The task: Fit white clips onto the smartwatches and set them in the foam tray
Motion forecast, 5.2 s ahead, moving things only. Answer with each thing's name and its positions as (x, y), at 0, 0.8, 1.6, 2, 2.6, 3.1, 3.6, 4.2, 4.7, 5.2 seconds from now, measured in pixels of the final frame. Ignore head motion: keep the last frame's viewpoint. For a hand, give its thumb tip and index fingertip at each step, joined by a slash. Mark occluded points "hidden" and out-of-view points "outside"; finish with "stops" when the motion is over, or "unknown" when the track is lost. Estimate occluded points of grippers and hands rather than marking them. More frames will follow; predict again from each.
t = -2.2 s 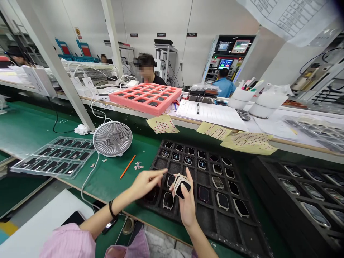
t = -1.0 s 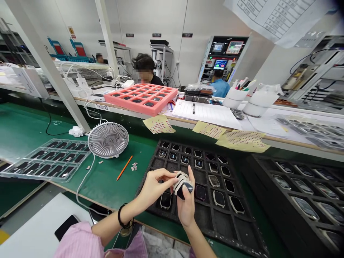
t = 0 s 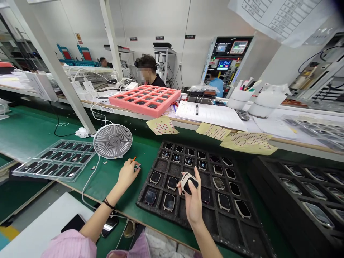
stack of silver smartwatches: (189, 184) (185, 183) (190, 185) (198, 184) (200, 172) (199, 172) (208, 169) stops
left hand: (139, 168)/(140, 166) (138, 169)/(135, 169) (185, 180)/(187, 177) (192, 188)/(196, 180) (195, 179)/(207, 167) (202, 179)/(205, 165) (197, 166)/(192, 155) (179, 155)/(184, 150) (160, 153)/(168, 150) (159, 154)/(169, 151)
right hand: (191, 180)/(196, 167) (189, 178)/(188, 167) (191, 183)/(197, 169) (198, 184)/(204, 171) (195, 172)/(207, 154) (201, 171)/(194, 164) (204, 167)/(201, 163) (206, 167)/(204, 163) stops

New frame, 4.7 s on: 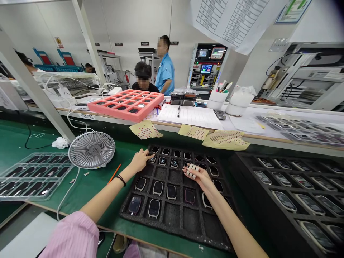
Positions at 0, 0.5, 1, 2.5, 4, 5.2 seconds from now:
stack of silver smartwatches: (192, 171) (193, 171) (193, 171) (203, 167) (189, 173) hidden
left hand: (145, 159)/(154, 155) (144, 160)/(155, 156) (154, 161)/(165, 158) (164, 161)/(175, 161) (150, 170)/(157, 160) (170, 177)/(171, 162)
right hand: (188, 169)/(188, 166) (189, 169)/(188, 165) (190, 169)/(189, 164) (200, 163)/(199, 159) (184, 172)/(184, 166) (191, 173)/(190, 171)

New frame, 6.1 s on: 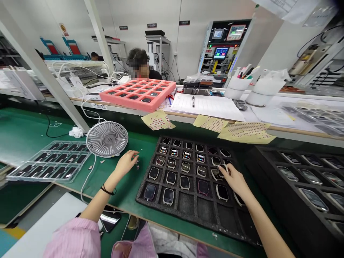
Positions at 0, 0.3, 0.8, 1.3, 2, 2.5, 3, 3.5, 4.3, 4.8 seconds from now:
pair of silver smartwatches: (223, 170) (222, 172) (227, 172) (221, 170) (221, 169) (216, 172) (217, 176) (219, 171) (191, 184) (183, 192)
small white clip: hidden hidden hidden hidden hidden hidden hidden (139, 160) (183, 182) hidden
left hand: (138, 156)/(139, 155) (136, 162)/(136, 161) (137, 160)/(137, 159) (138, 160)/(139, 160) (139, 161)/(139, 161) (133, 162)/(134, 162) (136, 163)/(134, 164) (141, 160)/(141, 161) (182, 189)/(185, 190) (182, 203)/(177, 191)
right hand: (219, 167)/(228, 175) (216, 171)/(223, 173) (219, 169)/(222, 167) (221, 162)/(217, 161) (216, 166)/(217, 162) (212, 169)/(213, 168) (213, 169)/(214, 171) (217, 164)/(214, 165) (188, 169)/(182, 171) (178, 180)/(176, 181)

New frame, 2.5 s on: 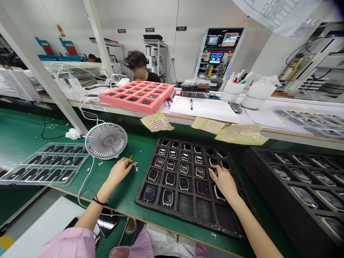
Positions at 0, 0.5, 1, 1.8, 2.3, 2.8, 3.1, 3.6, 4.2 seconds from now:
pair of silver smartwatches: (214, 173) (215, 176) (217, 171) (191, 184) (183, 192) (179, 189) (180, 187) (179, 192) (178, 202)
small white clip: hidden hidden (139, 161) (184, 182) hidden hidden hidden hidden hidden
left hand: (133, 164)/(133, 163) (135, 165)/(133, 165) (141, 161)/(140, 162) (182, 188)/(186, 189) (182, 203)/(177, 191) (147, 168)/(144, 166) (138, 170)/(136, 170) (171, 192)/(175, 196) (175, 202)/(176, 199)
right hand: (210, 170)/(211, 169) (211, 169)/(212, 172) (215, 164)/(213, 165) (188, 170)/(182, 171) (178, 179)/(176, 181) (175, 178)/(173, 175) (177, 174)/(174, 172) (174, 177)/(167, 176) (172, 182)/(166, 184)

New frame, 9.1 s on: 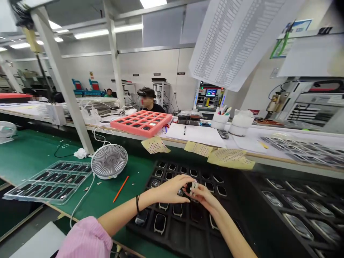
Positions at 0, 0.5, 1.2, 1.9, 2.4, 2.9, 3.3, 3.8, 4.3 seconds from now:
pair of silver smartwatches: (191, 188) (210, 196) (224, 198) hidden hidden hidden hidden hidden hidden
left hand: (191, 203)/(199, 184) (208, 202)/(217, 191) (218, 207)/(221, 195) (142, 180)/(144, 177) (154, 191)/(159, 183) (165, 193)/(171, 185) (177, 194)/(183, 186) (159, 189)/(164, 184) (165, 191)/(170, 183)
right hand: (191, 189)/(188, 185) (210, 196)/(208, 193) (230, 192)/(224, 195) (194, 196)/(189, 191) (176, 203)/(174, 192) (190, 204)/(187, 196) (193, 200)/(192, 192) (186, 200)/(182, 195) (175, 204)/(174, 196)

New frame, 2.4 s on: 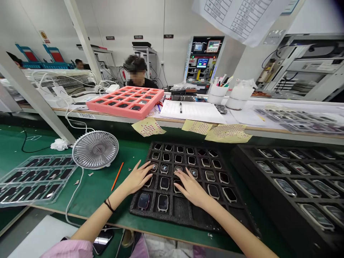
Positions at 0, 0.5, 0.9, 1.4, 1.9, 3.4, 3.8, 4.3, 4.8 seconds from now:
single silver smartwatch: (157, 146) (157, 146) (157, 146) (157, 146) (157, 146) (153, 153) (154, 151) (147, 160) (147, 168)
orange pry stick: (117, 176) (117, 176) (117, 176) (117, 176) (117, 176) (120, 169) (120, 168) (142, 171) (145, 172)
left hand: (152, 175)/(156, 166) (163, 176)/(169, 167) (176, 175)/(181, 166) (157, 173)/(162, 167) (164, 174)/(167, 165) (118, 173)/(117, 173) (118, 172)/(120, 175) (136, 172)/(140, 181) (140, 173)/(144, 185)
right hand: (176, 183)/(172, 173) (189, 182)/(186, 175) (191, 177)/(190, 169) (185, 179)/(181, 175) (175, 185)/(173, 177) (154, 156)/(156, 156) (150, 154)/(153, 152) (144, 152)/(143, 155) (140, 159)/(145, 165)

